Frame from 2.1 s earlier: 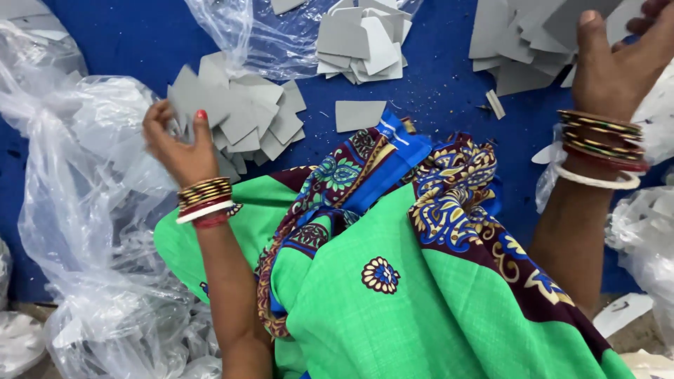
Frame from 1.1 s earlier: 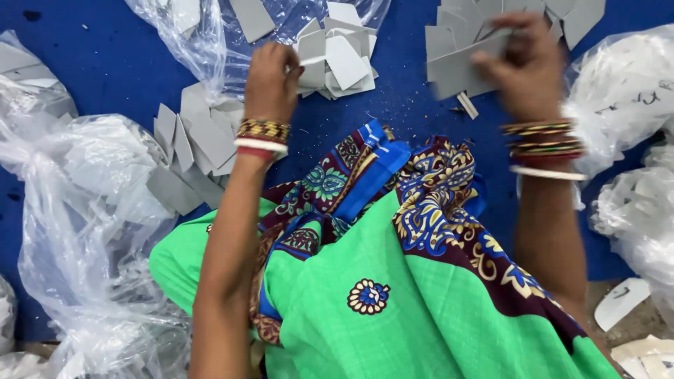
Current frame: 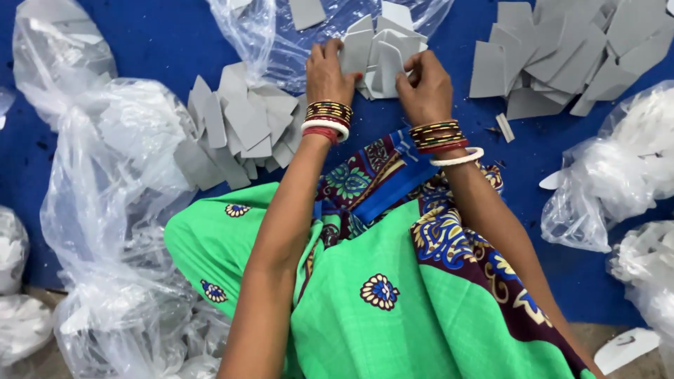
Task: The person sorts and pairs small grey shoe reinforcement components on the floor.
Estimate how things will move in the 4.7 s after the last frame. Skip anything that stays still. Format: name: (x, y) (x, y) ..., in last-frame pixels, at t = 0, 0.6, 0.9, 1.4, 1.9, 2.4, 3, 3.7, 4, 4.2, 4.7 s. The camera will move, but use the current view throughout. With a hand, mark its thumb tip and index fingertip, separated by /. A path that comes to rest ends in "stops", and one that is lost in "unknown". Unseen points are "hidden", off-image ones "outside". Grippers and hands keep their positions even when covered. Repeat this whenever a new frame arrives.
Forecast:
grey reinforcement piece: (356, 51) (345, 59) (325, 72) (259, 106) (246, 111) stops
grey and white reinforcement piece: hidden hidden hidden hidden (384, 68) (386, 76) (391, 70) (369, 96) (362, 109) (366, 113) (368, 102)
grey and white reinforcement piece: hidden hidden hidden hidden hidden hidden hidden (390, 91) (382, 90) (388, 92) (372, 95)
left hand: (354, 75)/(339, 42) (342, 66)/(336, 56) (322, 77)/(315, 59) (279, 97)/(271, 80) (346, 80)/(333, 68) (392, 116)/(384, 72) (368, 93)/(368, 70) (368, 101)/(355, 92) (355, 115)/(348, 106) (359, 116)/(352, 108) (362, 106)/(362, 107)
right hand: (398, 75)/(409, 69) (358, 70)/(351, 63) (386, 68)/(379, 52) (379, 75)/(406, 36) (382, 73)/(398, 49) (393, 79)/(393, 67) (391, 86)/(409, 53) (396, 101)/(403, 71) (393, 106)/(402, 81) (396, 108)/(410, 87) (367, 121)/(377, 106)

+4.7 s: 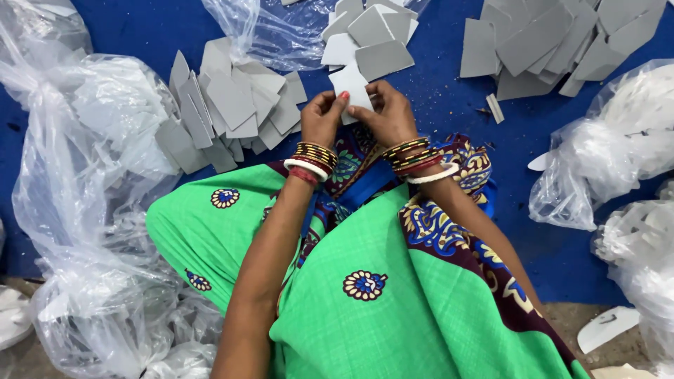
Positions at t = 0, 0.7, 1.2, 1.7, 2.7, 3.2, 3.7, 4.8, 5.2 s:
grey and white reinforcement piece: (351, 92) (328, 86) (362, 98) (374, 101) (208, 107) stops
grey and white reinforcement piece: (355, 84) (363, 72) (374, 103) (386, 105) (531, 43) (531, 43) hidden hidden hidden
grey reinforcement piece: (383, 59) (383, 59) (383, 59) (383, 59) (383, 59) (350, 94) (362, 113) (347, 121) (367, 107)
grey reinforcement piece: hidden hidden hidden hidden hidden hidden (359, 114) (341, 121) (342, 111)
left hand: (344, 97)/(345, 97) (330, 87)/(335, 86) (356, 92)/(365, 84) (368, 106)/(374, 92) (208, 110)/(192, 101) (345, 111)/(340, 70) (366, 111)/(369, 97) (349, 120)/(344, 104) (342, 109)/(335, 104)
right hand: (350, 111)/(361, 96) (379, 92)/(377, 77) (366, 116)/(388, 79) (424, 84)/(397, 55) (402, 64)/(413, 42) (369, 95)/(368, 78) (370, 110)/(363, 84) (354, 116)/(352, 105) (375, 101)/(379, 100)

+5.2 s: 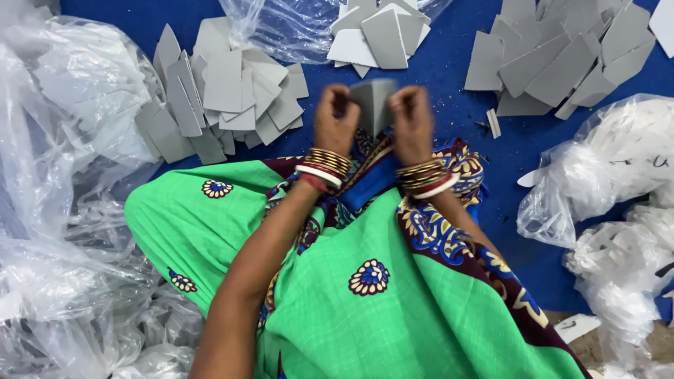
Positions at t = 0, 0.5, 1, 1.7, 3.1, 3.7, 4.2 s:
grey reinforcement piece: (385, 103) (574, 41) stops
grey reinforcement piece: (361, 103) (212, 38) (212, 38) (212, 38) (212, 38) hidden hidden
grey reinforcement piece: (384, 39) (384, 39) (418, 34) (378, 58) (528, 30) stops
grey reinforcement piece: hidden hidden hidden (338, 71) (196, 36) stops
grey reinforcement piece: hidden hidden hidden hidden (339, 73) (330, 52) (352, 84)
left hand: (356, 100)/(350, 94) (272, 52)/(254, 26) (360, 101)/(364, 88) (336, 74)/(316, 13) (322, 83)/(327, 66) (326, 66)/(318, 57) (345, 76)/(341, 58)
right hand: (393, 98)/(398, 97) (426, 33)/(436, 2) (424, 33)/(439, 16) (399, 62)/(398, 52) (372, 82)/(375, 61) (372, 82)/(372, 66) (361, 82)/(354, 69)

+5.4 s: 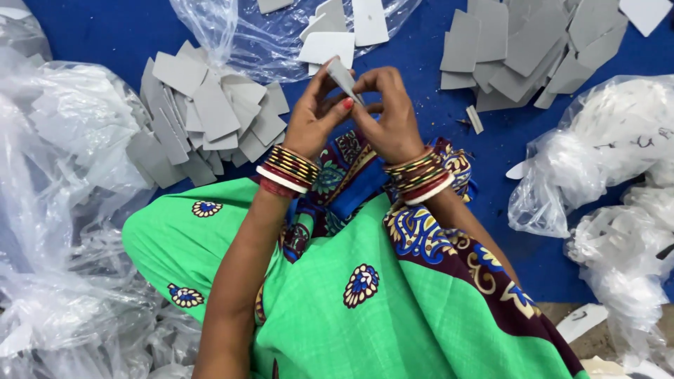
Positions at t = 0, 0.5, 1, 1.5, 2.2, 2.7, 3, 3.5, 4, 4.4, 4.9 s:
grey reinforcement piece: (342, 80) (343, 94) (324, 98) (180, 84) (180, 84) (180, 84) (180, 84) (180, 84) (180, 84) (180, 84) hidden
grey reinforcement piece: (347, 82) (347, 96) (363, 90) (509, 34) (509, 34) hidden hidden hidden hidden hidden hidden
grey and white reinforcement piece: (326, 48) (326, 48) (326, 48) (326, 48) (327, 61) (483, 58) (488, 34) (488, 34) hidden hidden hidden
grey reinforcement piece: hidden hidden hidden hidden hidden (310, 66) (327, 54) (334, 82) (300, 119) (294, 117) (304, 114)
grey reinforcement piece: hidden hidden hidden hidden hidden hidden hidden hidden hidden (323, 45) (210, 111)
left hand: (347, 102)/(336, 60) (347, 111)/(334, 66) (325, 102)/(313, 84) (243, 83)/(227, 61) (318, 74)/(297, 11) (301, 66)/(308, 38) (320, 65)/(339, 20) (338, 90)/(323, 80) (308, 128)/(301, 122) (289, 119)/(283, 100) (285, 122)/(304, 105)
right hand: (355, 101)/(363, 84) (353, 104)/(353, 88) (374, 94)/(381, 84) (383, 26)/(402, 9) (339, 54)/(338, 35) (482, 41)/(488, 38) (466, 62)/(484, 47) (355, 93)/(354, 82) (464, 18)/(492, 5) (337, 40)/(346, 19) (319, 126)/(323, 105)

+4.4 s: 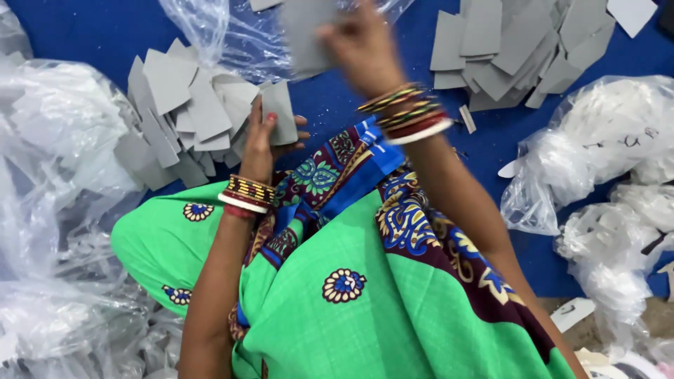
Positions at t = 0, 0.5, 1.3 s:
grey reinforcement piece: (279, 113) (289, 111) (310, 123)
grey reinforcement piece: (309, 37) (191, 108) (191, 108)
left hand: (274, 116)/(268, 95) (269, 119)/(290, 100) (304, 131)/(303, 94)
right hand: (322, 32)/(331, 9) (304, 123)/(309, 100) (316, 122)/(307, 108)

